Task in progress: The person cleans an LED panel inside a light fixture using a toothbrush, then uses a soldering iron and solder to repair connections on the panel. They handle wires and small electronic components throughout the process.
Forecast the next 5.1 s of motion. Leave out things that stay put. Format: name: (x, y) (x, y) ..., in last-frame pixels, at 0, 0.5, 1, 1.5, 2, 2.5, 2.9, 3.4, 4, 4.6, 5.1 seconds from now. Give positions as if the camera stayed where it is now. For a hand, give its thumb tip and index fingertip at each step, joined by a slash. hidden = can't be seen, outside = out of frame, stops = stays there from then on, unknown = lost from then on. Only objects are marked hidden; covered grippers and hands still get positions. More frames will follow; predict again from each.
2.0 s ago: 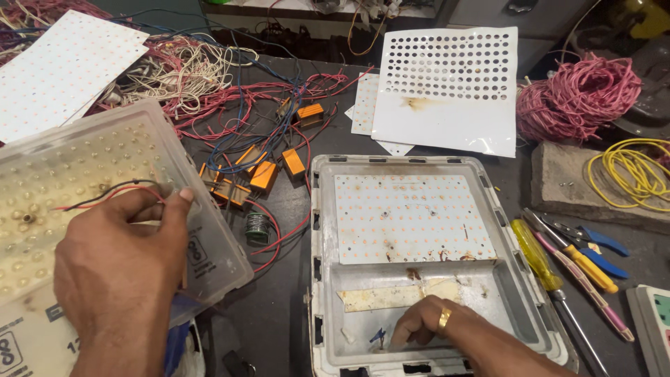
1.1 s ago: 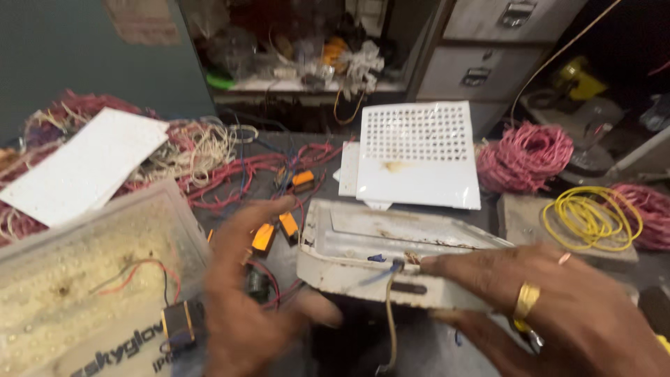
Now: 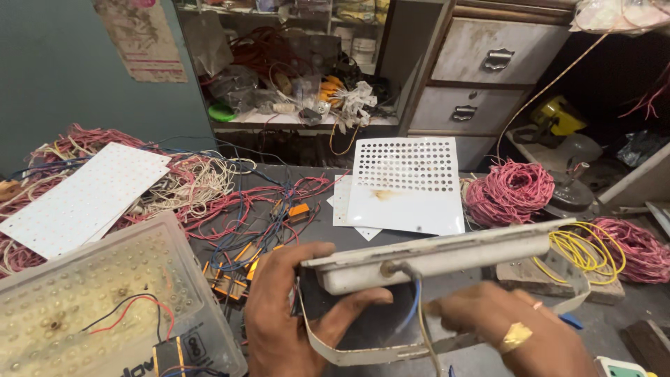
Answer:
open white LED floodlight housing: (434, 262) (438, 273) (412, 296) (405, 313) (405, 321) (401, 321) (394, 315) stops
orange LED driver with wires: (171, 356) (171, 356) (171, 356) (171, 356) (171, 356) (171, 356) (171, 356) (171, 356) (171, 356) (166, 362) (163, 238)
short gray power cable: (421, 312) (457, 309) (542, 275) (436, 319) (426, 321) (449, 292) (452, 288) (427, 308) (382, 317) hidden hidden
left hand: (381, 296)/(322, 253) (390, 323)/(340, 283) (359, 344)/(334, 316) (327, 344)/(330, 293) (305, 348)/(328, 300) outside (367, 374)/(358, 371) (361, 309)/(355, 334) (375, 328)/(374, 332) (192, 336)/(128, 330) (141, 257)/(129, 234)
right hand: (430, 358)/(411, 306) (447, 313)/(449, 289) (585, 266)/(540, 271) (460, 351)/(454, 336) (441, 346)/(438, 340) (455, 315)/(457, 321) (456, 303)/(453, 310) (440, 307)/(411, 316) (404, 353)/(403, 342) (401, 351)/(402, 330) (434, 321)/(424, 300)

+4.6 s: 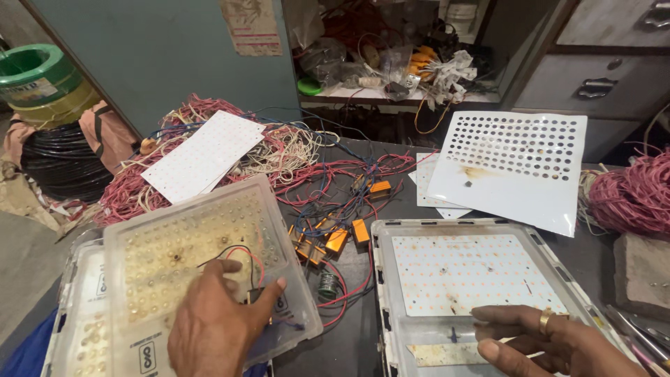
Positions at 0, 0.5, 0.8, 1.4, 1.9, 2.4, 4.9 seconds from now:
orange LED driver with wires: (258, 302) (254, 193) (286, 197) stops
left hand: (280, 284)/(230, 268) (246, 207)/(236, 185) (268, 215)/(250, 199) (343, 295)/(337, 243) (361, 268)/(372, 235) (371, 271)/(369, 231) unknown
right hand: (483, 346)/(484, 324) (531, 323)/(519, 298) (562, 325)/(552, 301) (552, 331)/(554, 312) (549, 336)/(551, 315) (568, 336)/(569, 315) outside

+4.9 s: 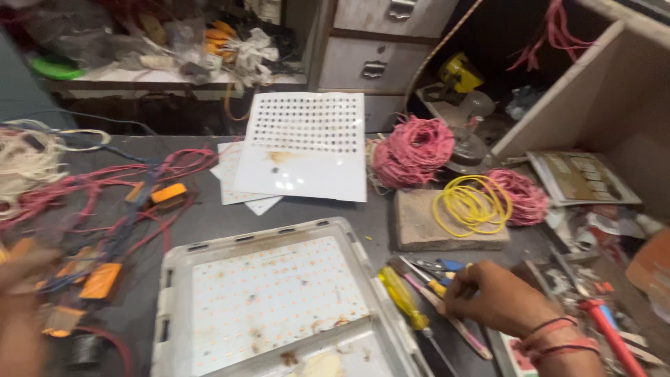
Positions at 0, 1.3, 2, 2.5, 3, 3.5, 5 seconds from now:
pink and white toothbrush: (445, 309) (317, 270) (262, 284) (289, 269) (289, 293) (342, 291) (245, 375)
right hand: (448, 306)/(460, 305) (328, 307)/(333, 292) (284, 310)/(285, 289) (287, 301)/(293, 275) (326, 317)/(334, 293) (346, 330)/(350, 307) outside/(288, 355)

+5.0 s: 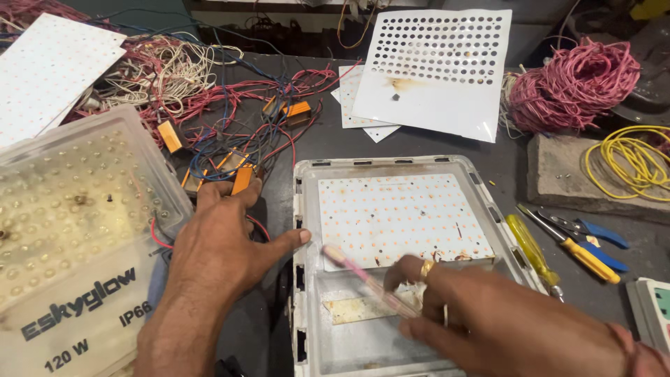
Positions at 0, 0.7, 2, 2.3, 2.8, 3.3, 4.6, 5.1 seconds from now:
pink and white toothbrush: (368, 281) (422, 226) (367, 212) (407, 213) (472, 200) (425, 239) (519, 262) (410, 280)
right hand: (421, 315)/(409, 274) (425, 277)/(426, 252) (405, 238)/(405, 224) (430, 232)/(434, 215) (467, 236)/(474, 219) (475, 274)/(474, 249) (524, 318)/(515, 277) (484, 332)/(479, 297)

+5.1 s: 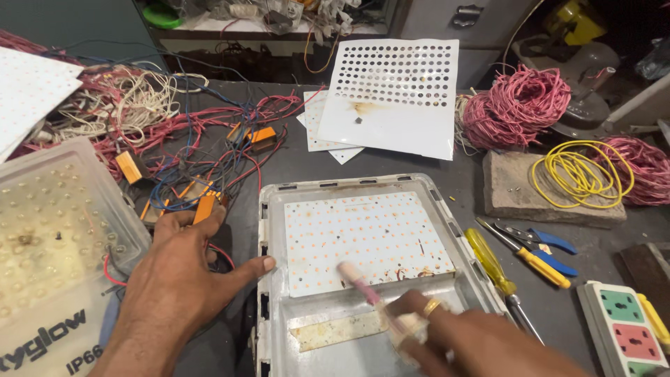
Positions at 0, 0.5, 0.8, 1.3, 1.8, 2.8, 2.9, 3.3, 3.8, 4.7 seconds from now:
pink and white toothbrush: (375, 301) (412, 254) (385, 255) (310, 277) (371, 245) (407, 235) (375, 252) (417, 228) (427, 236) (425, 209)
right hand: (445, 348)/(440, 312) (411, 324)/(413, 301) (385, 308)/(385, 284) (347, 304)/(339, 280) (397, 298)/(399, 281) (428, 282)/(429, 268) (413, 280)/(417, 272) (433, 263)/(432, 245) (454, 258)/(452, 243) (432, 228)/(428, 207)

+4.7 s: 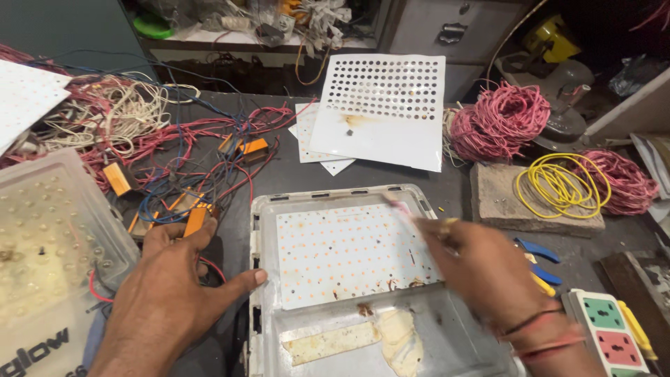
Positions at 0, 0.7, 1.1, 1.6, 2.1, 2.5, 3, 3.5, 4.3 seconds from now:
pink and white toothbrush: (414, 219) (451, 198) (460, 228) (473, 242) (448, 208) (459, 204) (461, 194) (453, 209) (449, 209)
right hand: (420, 237)/(416, 217) (467, 219)/(471, 206) (481, 240)/(489, 241) (504, 255)/(504, 252) (467, 222)/(472, 215) (471, 217)/(474, 206) (476, 214)/(480, 203) (466, 221)/(471, 212) (470, 220)/(477, 214)

